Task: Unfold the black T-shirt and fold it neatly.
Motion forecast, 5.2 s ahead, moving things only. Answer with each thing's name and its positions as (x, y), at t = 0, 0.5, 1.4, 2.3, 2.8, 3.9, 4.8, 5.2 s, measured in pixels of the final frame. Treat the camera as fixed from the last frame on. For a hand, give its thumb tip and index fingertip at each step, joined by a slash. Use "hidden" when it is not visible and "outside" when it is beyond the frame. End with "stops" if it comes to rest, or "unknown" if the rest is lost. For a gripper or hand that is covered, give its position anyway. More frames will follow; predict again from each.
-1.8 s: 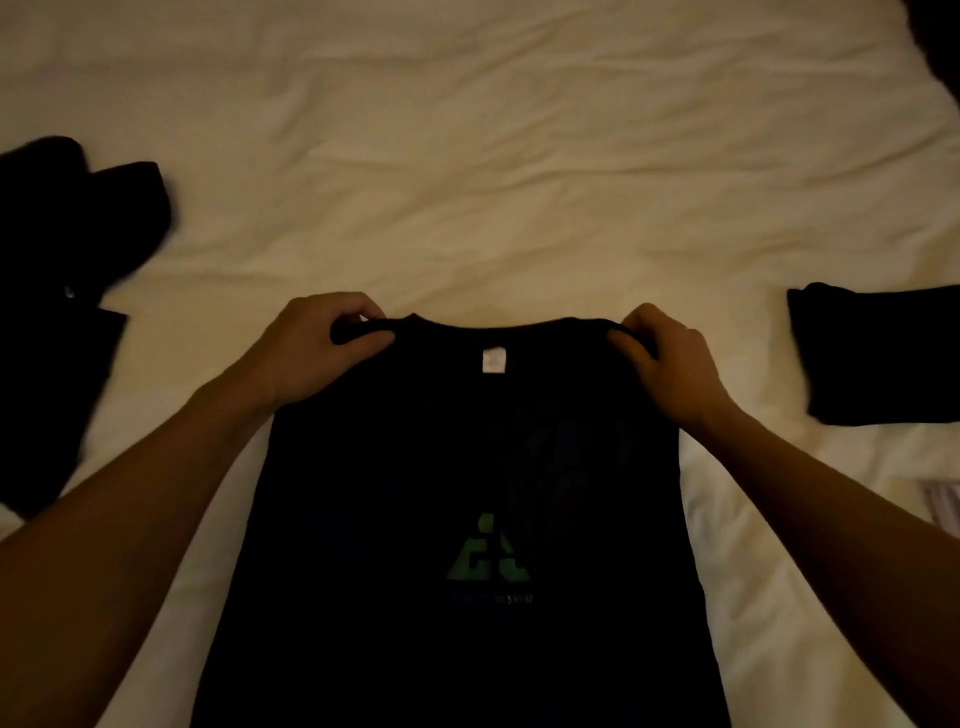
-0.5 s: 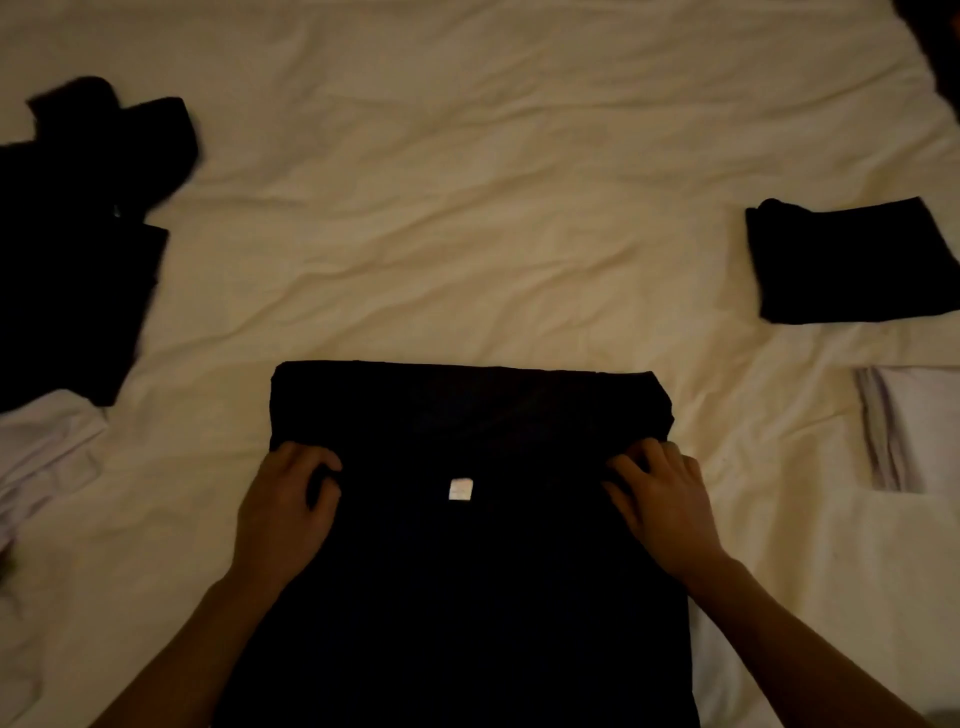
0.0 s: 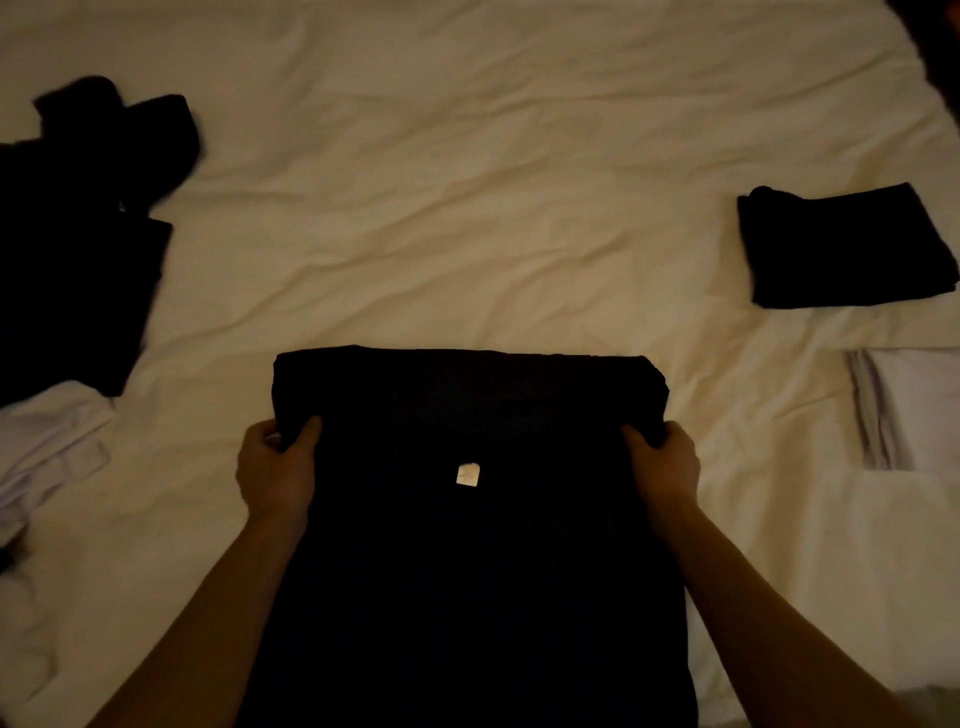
black T-shirt with green logo: (470, 543) (475, 559) (464, 552) (473, 458) (464, 459) (460, 477) stops
left hand: (313, 415)/(291, 422) (317, 479)/(320, 469) (319, 358)/(315, 373) (284, 280)/(283, 300) (320, 306)/(283, 296) (324, 305)/(317, 311) (315, 258)/(307, 275) (290, 256)/(278, 253)
right hand: (626, 425)/(636, 438) (613, 471)/(615, 473) (631, 376)/(620, 385) (656, 280)/(653, 304) (627, 323)/(655, 333) (627, 332)/(627, 337) (623, 285)/(628, 282) (648, 293)/(649, 275)

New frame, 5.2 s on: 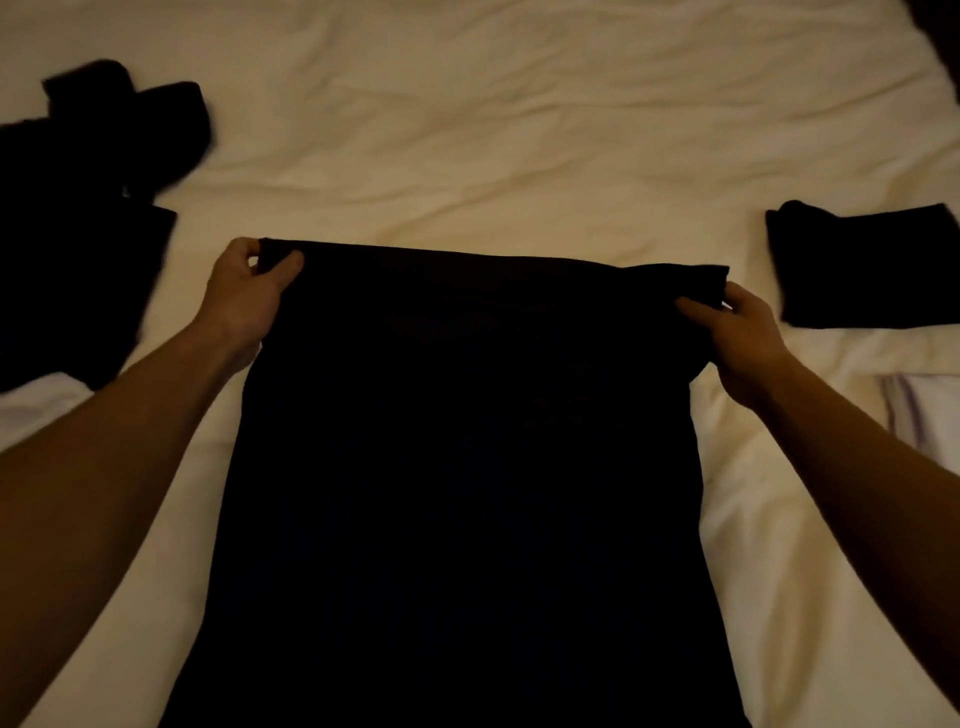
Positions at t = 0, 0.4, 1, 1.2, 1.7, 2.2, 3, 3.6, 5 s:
black T-shirt with green logo: (468, 495) (458, 603) (461, 591) (464, 602) (473, 607) (481, 587) (477, 596) (479, 519) (474, 516)
left hand: (299, 252)/(286, 248) (244, 421)/(251, 411) (270, 457)/(259, 456) (263, 463)/(259, 451) (306, 439)/(253, 392) (321, 435)/(298, 403) (319, 437)/(265, 402) (287, 341)/(279, 339) (205, 652)/(210, 653)
right hand: (679, 306)/(679, 287) (722, 453)/(714, 438) (701, 475)/(696, 475) (678, 495)/(688, 494) (684, 435)/(719, 415) (646, 458)/(662, 427) (660, 450)/(704, 432) (705, 371)/(714, 381) (718, 650)/(722, 653)

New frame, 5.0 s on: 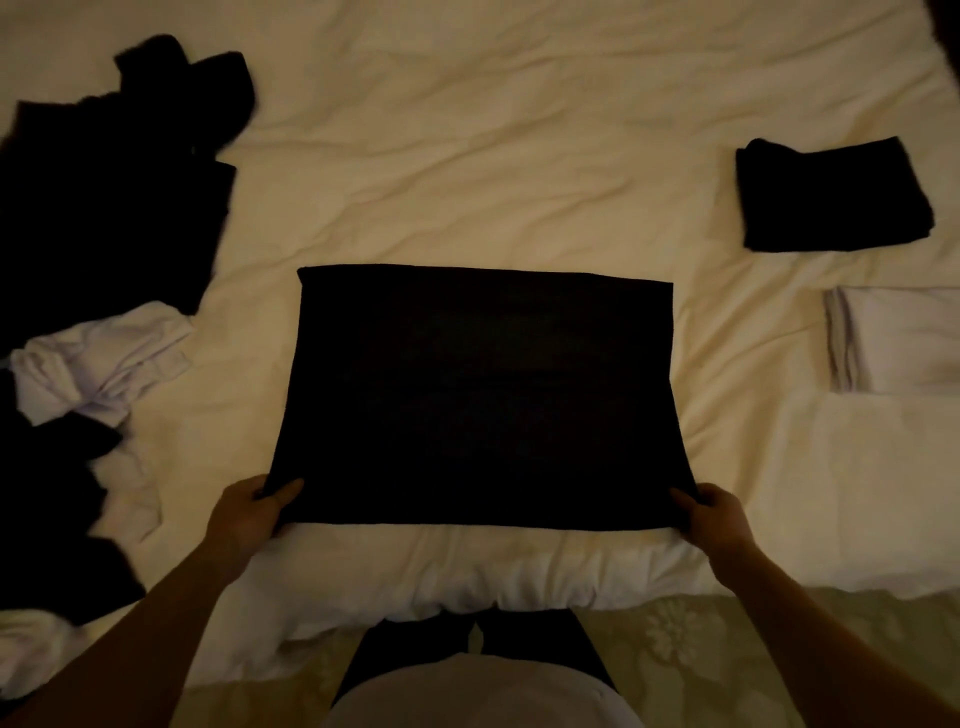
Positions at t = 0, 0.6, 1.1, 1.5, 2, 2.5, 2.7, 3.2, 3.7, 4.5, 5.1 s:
black T-shirt with green logo: (483, 401) (483, 406) (482, 407) (480, 437) (484, 480) (483, 476) (483, 470) (482, 462) stops
left hand: (291, 491)/(293, 494) (331, 301)/(296, 306) (334, 291)/(329, 282) (302, 373)/(300, 359) (319, 509)/(302, 476) (363, 440)/(319, 417) (311, 445)/(290, 450) (296, 412)/(296, 414) (492, 460)/(485, 414) (450, 458)/(432, 412) (325, 411)/(291, 412)
right hand: (669, 494)/(674, 500) (647, 312)/(695, 307) (640, 306)/(638, 299) (682, 393)/(680, 386) (687, 526)/(685, 495) (600, 433)/(625, 415) (654, 447)/(688, 453) (674, 426)/(677, 435) (509, 444)/(520, 412) (533, 440)/(548, 404) (643, 420)/(666, 424)

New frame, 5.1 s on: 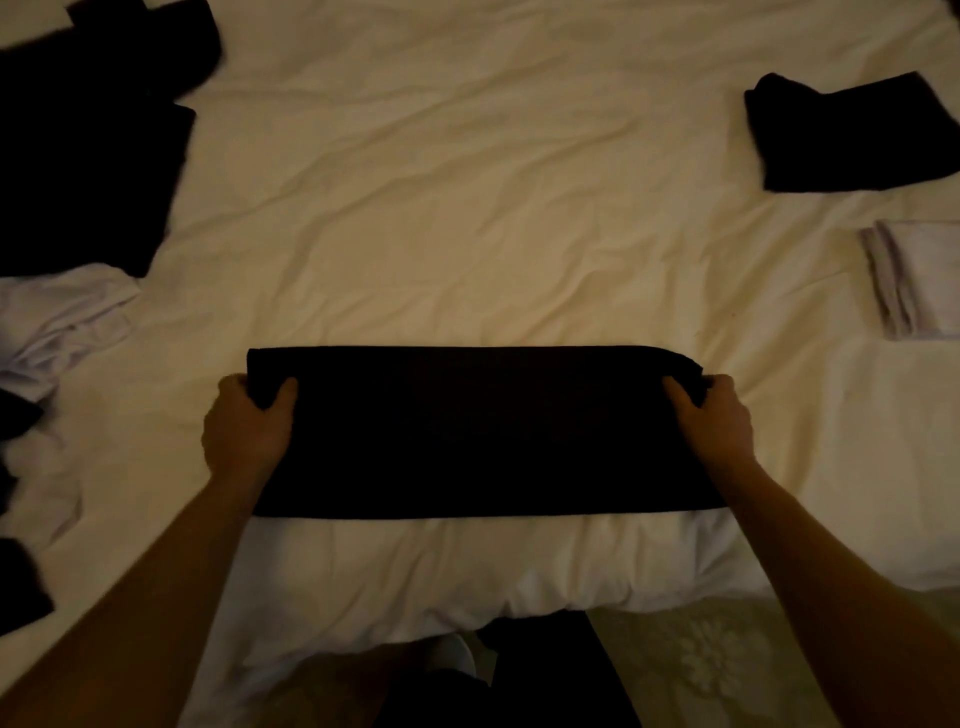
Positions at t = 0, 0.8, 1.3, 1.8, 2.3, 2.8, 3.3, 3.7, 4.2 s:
black T-shirt with green logo: (480, 432) (479, 428) (467, 441) (401, 419) (384, 427) (372, 436) (396, 437) (567, 292) (823, 195)
left hand: (293, 380)/(254, 387) (264, 412)/(229, 404) (498, 417)/(478, 382) (422, 357)/(435, 367) (285, 407)/(276, 390) (258, 422)/(222, 386) (306, 394)/(299, 382) (463, 200)/(460, 204) (860, 44)/(828, 45)
right hand: (670, 379)/(696, 387) (685, 401)/(700, 412) (702, 395)/(682, 389) (407, 331)/(437, 325) (322, 432)/(320, 416) (417, 435)/(472, 407) (466, 387)/(469, 396) (838, 178)/(834, 184) outside

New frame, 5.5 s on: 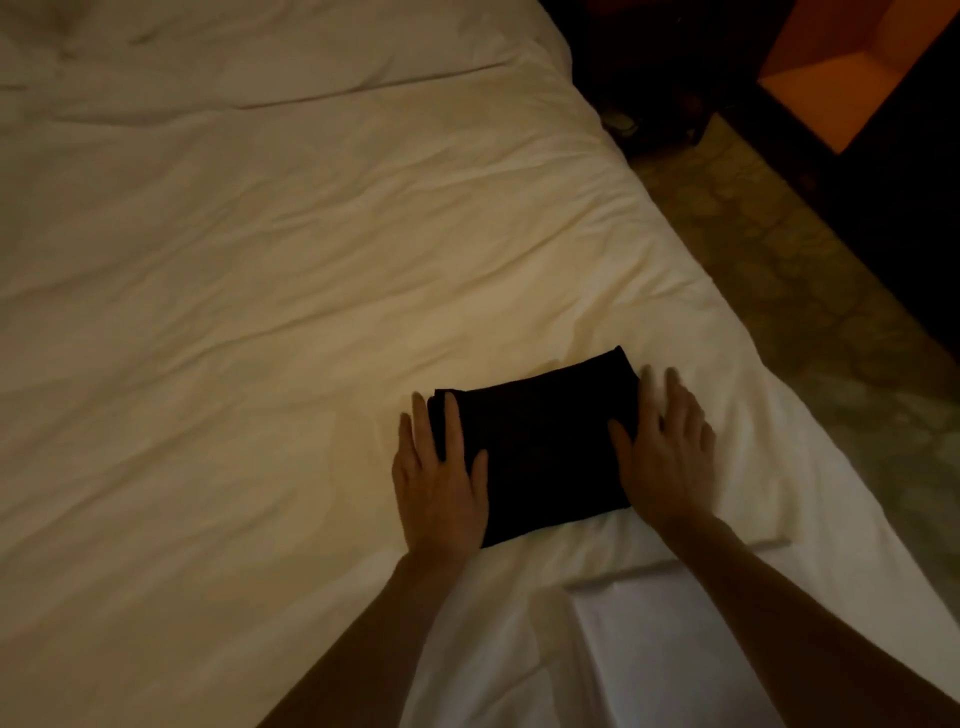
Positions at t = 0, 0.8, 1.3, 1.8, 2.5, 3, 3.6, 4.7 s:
left hand: (483, 447)/(448, 400) (135, 549)/(166, 507) outside outside outside unknown
right hand: (611, 423)/(642, 382) (314, 448)/(331, 419) outside outside outside unknown

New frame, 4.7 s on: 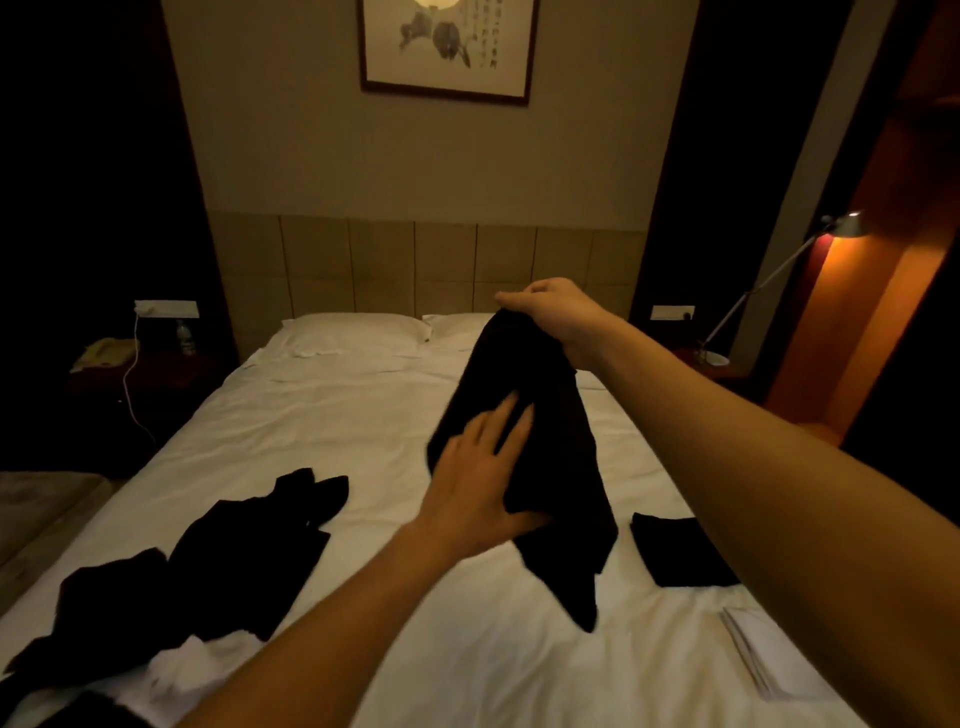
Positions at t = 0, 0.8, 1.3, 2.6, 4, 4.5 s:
black T-shirt with colorful horse print: (533, 443) (479, 493) (534, 488) (496, 562) (497, 703) (496, 720)
left hand: (539, 502)/(529, 401) (560, 317)/(531, 312) (421, 466)/(437, 465) (362, 396)/(378, 405) (443, 543)/(413, 560) (437, 546)/(427, 572)
right hand: (492, 295)/(506, 311) (560, 346)/(549, 335) (593, 353)/(571, 357) (589, 370)/(582, 380) (532, 553)/(549, 554) (517, 569)/(531, 556)

